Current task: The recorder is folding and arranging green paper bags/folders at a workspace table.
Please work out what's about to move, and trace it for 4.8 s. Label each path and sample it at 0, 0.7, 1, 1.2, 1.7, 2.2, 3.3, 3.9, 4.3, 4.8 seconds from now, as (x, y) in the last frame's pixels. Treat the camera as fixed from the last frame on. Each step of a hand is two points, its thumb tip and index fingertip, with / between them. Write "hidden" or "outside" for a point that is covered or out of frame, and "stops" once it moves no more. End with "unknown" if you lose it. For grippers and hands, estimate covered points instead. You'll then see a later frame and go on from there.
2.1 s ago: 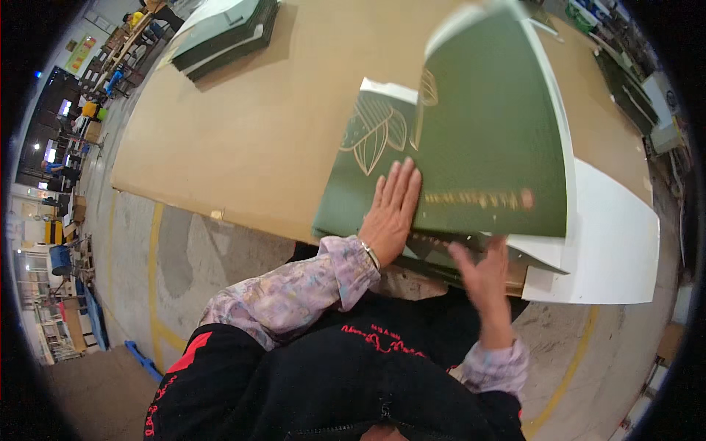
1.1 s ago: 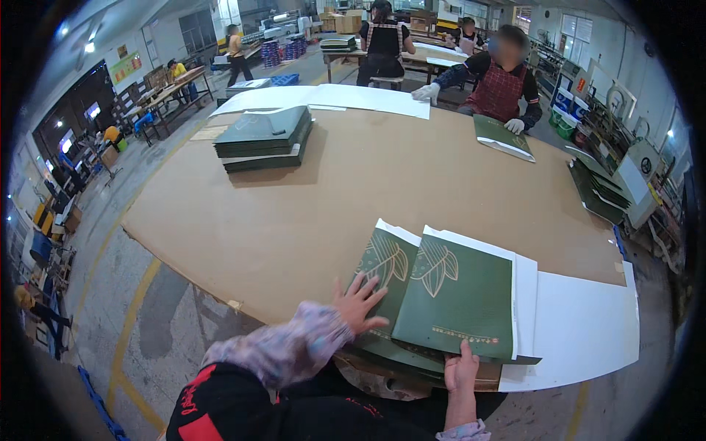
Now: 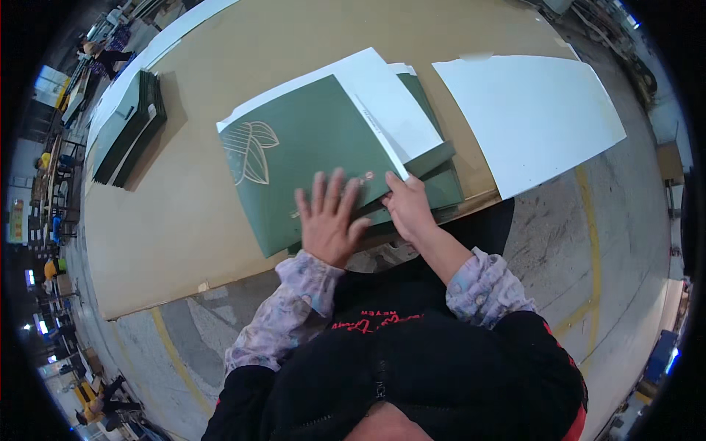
green paper bag with gold leaf print: (320, 149) (328, 152) (323, 156) (320, 158) (308, 152) (303, 159) (294, 170) (301, 173) stops
left hand: (370, 221)/(353, 180) (432, 225)/(426, 175) (428, 237)/(417, 189) (434, 241)/(424, 191) (431, 233)/(424, 181) (420, 231)/(421, 211) (364, 202)/(372, 209) (371, 209)/(377, 218) (372, 208)/(382, 221) (373, 209)/(385, 221)
right hand: (389, 173)/(381, 170) (476, 164)/(462, 160) (453, 164)/(441, 156) (442, 157)/(433, 145) (340, 78)/(349, 62) (413, 187)/(409, 131) (402, 219)/(383, 175) (395, 218)/(377, 182) stops

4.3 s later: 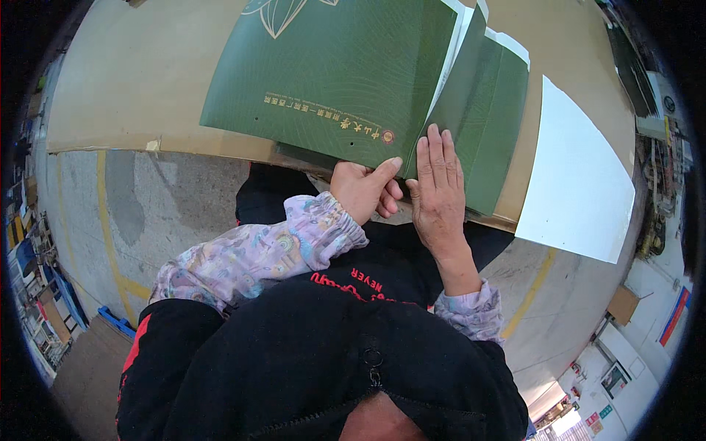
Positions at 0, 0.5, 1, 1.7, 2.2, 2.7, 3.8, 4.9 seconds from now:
green paper bag with gold leaf print: (342, 72) (339, 76) (335, 80) (334, 82) (331, 82) (333, 67) (339, 57) (339, 58)
right hand: (409, 184)/(423, 138) (409, 184)/(420, 139) (407, 183)/(416, 139) (419, 144)/(429, 101) (421, 115)/(434, 77) (424, 101)/(438, 66) unknown

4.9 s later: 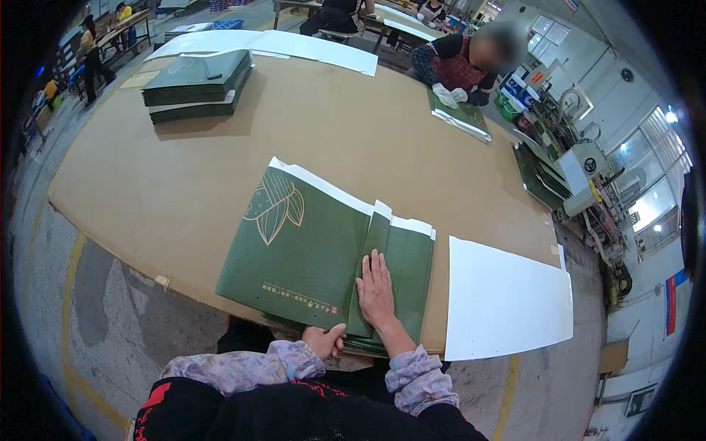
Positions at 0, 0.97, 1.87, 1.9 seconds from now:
left hand: (343, 326)/(343, 340) (345, 328)/(344, 340) (267, 254)/(254, 218) (268, 254)/(253, 218)

